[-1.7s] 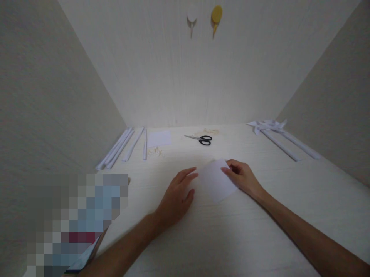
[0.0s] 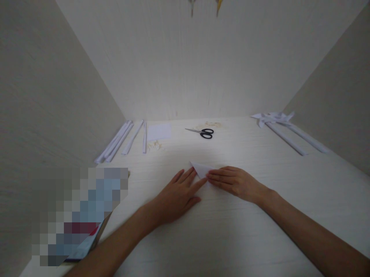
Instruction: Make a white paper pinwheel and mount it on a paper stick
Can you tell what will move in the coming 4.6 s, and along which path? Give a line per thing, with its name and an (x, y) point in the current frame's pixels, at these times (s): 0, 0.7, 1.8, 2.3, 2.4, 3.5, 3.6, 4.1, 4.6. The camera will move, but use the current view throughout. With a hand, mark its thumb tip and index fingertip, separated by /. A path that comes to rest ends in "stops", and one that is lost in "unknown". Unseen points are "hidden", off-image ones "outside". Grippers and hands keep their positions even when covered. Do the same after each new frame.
left hand: (199, 199)/(207, 179) (199, 200)/(204, 182) (197, 197)/(203, 189) stops

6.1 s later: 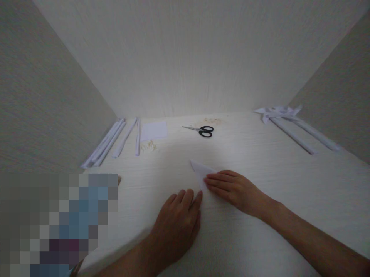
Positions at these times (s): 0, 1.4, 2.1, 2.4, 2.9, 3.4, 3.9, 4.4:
white square paper sheet: (203, 173) (204, 173) (203, 173) (204, 173) (202, 174) (203, 174) (204, 175) (210, 177)
left hand: (198, 210)/(203, 195) (198, 210)/(203, 195) (196, 209)/(205, 193) (200, 208)/(208, 191) (204, 204)/(207, 197) (203, 203)/(204, 201) (203, 200)/(205, 197) (204, 200)/(205, 199)
right hand: (214, 192)/(206, 188) (215, 191)/(206, 188) (214, 192)/(205, 188) (215, 195)/(203, 188) (210, 180)/(196, 170) (201, 175)/(187, 167) (213, 184)/(201, 165) (244, 207)/(231, 181)

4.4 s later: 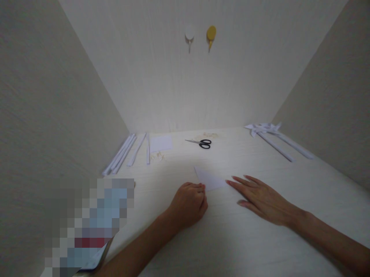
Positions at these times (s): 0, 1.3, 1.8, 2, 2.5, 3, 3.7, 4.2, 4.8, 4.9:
white square paper sheet: (210, 180) (206, 187) (205, 188) (205, 189) (205, 188) (206, 186) (203, 181) (203, 181) (208, 185) (208, 185)
left hand: (206, 197)/(207, 198) (206, 199)/(205, 179) (206, 199)/(204, 178) (206, 199)/(204, 179) (205, 199)/(203, 178) (205, 193)/(204, 176) (198, 191)/(188, 175) (198, 193)/(194, 174) (206, 191)/(207, 175) (207, 191)/(207, 175)
right hand: (239, 204)/(228, 182) (212, 198)/(204, 177) (213, 199)/(204, 178) (214, 200)/(204, 179) (212, 199)/(203, 180) (208, 192)/(201, 176) (212, 187)/(216, 172) (213, 190)/(210, 174) (211, 191)/(205, 176) (211, 191)/(205, 176)

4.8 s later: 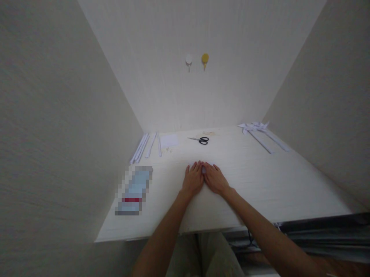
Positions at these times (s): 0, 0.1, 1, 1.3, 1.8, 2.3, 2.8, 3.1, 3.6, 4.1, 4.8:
white square paper sheet: (203, 170) (203, 170) (201, 167) (201, 167) (201, 166) (203, 165) (200, 163) stops
left hand: (202, 174)/(203, 163) (202, 174)/(203, 164) (200, 171)/(195, 162) (199, 171)/(191, 162) (198, 168)/(192, 159) (201, 168)/(205, 159) (199, 166)/(191, 157) (199, 166)/(193, 155) (197, 167)/(195, 158) (196, 166)/(188, 158) (197, 173)/(196, 161)
right hand: (205, 174)/(201, 164) (206, 174)/(202, 165) (204, 171)/(206, 163) (204, 171)/(209, 163) (203, 170)/(209, 160) (205, 169)/(202, 159) (203, 167)/(208, 159) (203, 167)/(206, 156) (201, 167)/(204, 158) (201, 167)/(208, 157) (201, 167)/(201, 158)

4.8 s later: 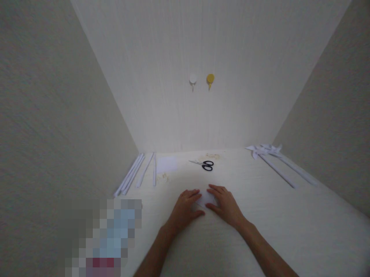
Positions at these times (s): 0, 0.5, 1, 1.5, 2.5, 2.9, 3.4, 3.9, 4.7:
white square paper sheet: (205, 199) (203, 200) (203, 196) (204, 191) (208, 190) (207, 190) (199, 189) stops
left hand: (202, 214)/(201, 195) (200, 212)/(202, 198) (193, 198)/(198, 197) (197, 194)/(194, 202) (206, 201)/(199, 207) (203, 200)/(195, 205) (201, 195)/(199, 205) (186, 186)/(187, 197) (194, 194)/(191, 197)
right hand: (207, 203)/(207, 190) (208, 206)/(206, 193) (210, 197)/(205, 190) (212, 191)/(215, 187) (212, 188)/(218, 206) (234, 179)/(228, 185) (205, 198)/(205, 203) (206, 198)/(210, 212) (205, 198)/(203, 208)

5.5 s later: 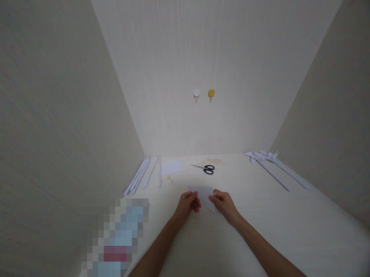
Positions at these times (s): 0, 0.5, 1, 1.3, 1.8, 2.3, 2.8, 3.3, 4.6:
white square paper sheet: (205, 195) (207, 198) (206, 203) (206, 204) (198, 194) (209, 201) (209, 199) (202, 201) (212, 199)
left hand: (199, 191)/(197, 201) (196, 189)/(201, 200) (198, 192)/(198, 197) (200, 195)/(199, 195) (193, 190)/(191, 188) (205, 201)/(199, 210) (206, 201)/(199, 211) (201, 194)/(203, 203) (208, 202)/(208, 203)
right hand: (209, 196)/(214, 203) (208, 199)/(218, 204) (214, 190)/(215, 199) (213, 191)/(214, 197) (207, 199)/(209, 189) (215, 191)/(217, 184) (209, 196)/(209, 198) (205, 215)/(200, 192) (208, 199)/(209, 197)

